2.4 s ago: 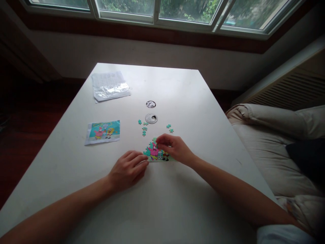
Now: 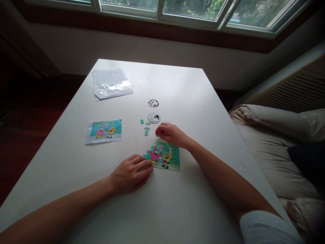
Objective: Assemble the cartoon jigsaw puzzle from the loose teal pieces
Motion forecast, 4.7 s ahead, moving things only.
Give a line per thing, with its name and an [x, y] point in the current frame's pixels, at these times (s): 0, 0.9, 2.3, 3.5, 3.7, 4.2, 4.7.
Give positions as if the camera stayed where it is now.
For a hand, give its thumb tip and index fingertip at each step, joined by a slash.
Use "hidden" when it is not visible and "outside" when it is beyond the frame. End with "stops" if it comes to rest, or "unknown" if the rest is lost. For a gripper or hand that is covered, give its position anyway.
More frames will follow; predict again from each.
partly assembled cartoon jigsaw puzzle: [164, 155] [167, 161] [164, 152] [162, 153] [163, 154] [163, 151] [163, 151]
teal jigsaw piece: [157, 136] hidden [151, 139] [172, 120] [165, 126] stops
teal jigsaw piece: [146, 134] [150, 138] hidden [157, 133] stops
right hand: [159, 135]/[157, 136] [152, 136]/[150, 136] [151, 137]/[152, 136] [173, 119]/[173, 118] [168, 123]/[166, 121] [174, 126]/[172, 126] [171, 127]/[169, 127]

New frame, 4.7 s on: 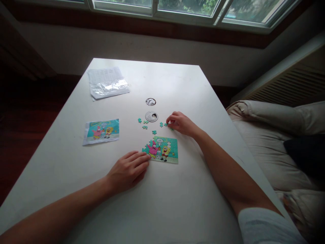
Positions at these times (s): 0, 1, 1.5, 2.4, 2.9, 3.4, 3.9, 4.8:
right hand: [169, 125]/[167, 125] [168, 125]/[165, 125] [165, 128]/[164, 127] [174, 129]/[175, 127] [165, 126]/[167, 126] [159, 128]/[165, 128] [152, 125]/[151, 126] [141, 120]/[140, 118]

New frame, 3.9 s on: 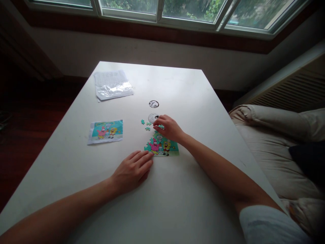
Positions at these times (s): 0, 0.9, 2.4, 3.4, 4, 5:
teal jigsaw piece: [143, 122] [142, 121] [145, 144] hidden hidden hidden
left hand: [148, 169]/[154, 164] [148, 169]/[153, 164] [148, 169]/[153, 164] [147, 162]/[149, 148] [146, 161]/[149, 148] [141, 156]/[146, 150]
right hand: [155, 127]/[155, 128] [144, 122]/[143, 120] [146, 142]/[146, 143] [169, 137]/[166, 139] [168, 139]/[165, 140] [179, 127]/[177, 127]

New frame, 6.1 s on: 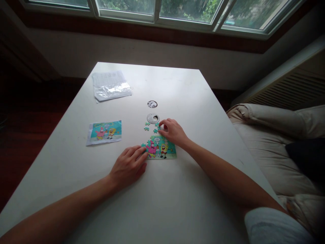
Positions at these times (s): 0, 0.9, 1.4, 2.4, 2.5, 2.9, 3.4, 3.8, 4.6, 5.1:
partly assembled cartoon jigsaw puzzle: [159, 148] [160, 148] [159, 151] [159, 152] [159, 151] [159, 152] [158, 155] [159, 147] [156, 148] [155, 148]
teal jigsaw piece: [159, 128] [159, 130] [145, 140] [146, 141] [146, 140] [146, 140] [146, 141] hidden hidden hidden
left hand: [144, 163]/[149, 154] [143, 162]/[149, 154] [143, 162]/[150, 155] [143, 161]/[150, 155] [143, 162]/[150, 155] [143, 162]/[150, 154] [143, 162]/[150, 154] [143, 161]/[149, 155] [142, 160]/[147, 148] [141, 158]/[146, 146]
right hand: [160, 130]/[160, 127] [160, 131]/[159, 129] [146, 139]/[144, 139] [145, 140]/[145, 140] [147, 138]/[146, 139] [150, 145]/[147, 147] [149, 147]/[148, 148] [158, 134]/[154, 134] [169, 124]/[167, 123] [166, 128]/[166, 127]

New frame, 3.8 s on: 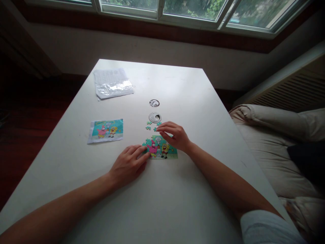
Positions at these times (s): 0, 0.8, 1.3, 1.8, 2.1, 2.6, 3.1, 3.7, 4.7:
teal jigsaw piece: [155, 129] [155, 129] [155, 129] [155, 129] [155, 129] [155, 129] [156, 129] [159, 132] [163, 124]
teal jigsaw piece: [167, 124] [168, 123] [167, 126] [167, 128] [166, 130] [166, 127] hidden hidden hidden
left hand: [144, 161]/[151, 155] [144, 160]/[149, 148] [143, 158]/[148, 146] [143, 157]/[146, 145] [142, 156]/[147, 146] [144, 160]/[150, 151] [149, 172]/[156, 169] stops
right hand: [160, 134]/[156, 133] [172, 124]/[169, 123] [168, 128]/[168, 126] [169, 130]/[167, 128] [170, 131]/[164, 132] [165, 128]/[163, 127] [159, 131]/[156, 129] [161, 135]/[161, 134] [165, 123]/[167, 122]

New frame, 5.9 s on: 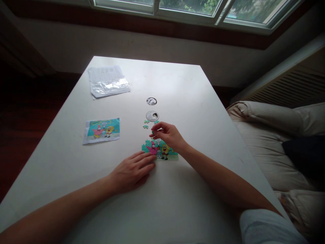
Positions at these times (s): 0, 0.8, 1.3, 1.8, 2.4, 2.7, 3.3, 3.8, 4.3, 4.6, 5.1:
partly assembled cartoon jigsaw puzzle: [160, 150] [162, 149] [162, 150] [162, 151] [162, 151] [162, 151] [162, 154] [164, 156] [162, 150] stops
teal jigsaw piece: [153, 132] [145, 142] [144, 143] [145, 141] [147, 140] [146, 140] hidden hidden [157, 129] [158, 131] [148, 138]
right hand: [153, 132]/[153, 131] [146, 141]/[144, 142] [147, 141]/[146, 142] [146, 143]/[145, 141] [150, 139]/[147, 141] [150, 140]/[144, 140] [149, 142]/[144, 143] [150, 143]/[147, 146] [160, 130]/[156, 129] [158, 131]/[157, 128] [151, 137]/[147, 138]

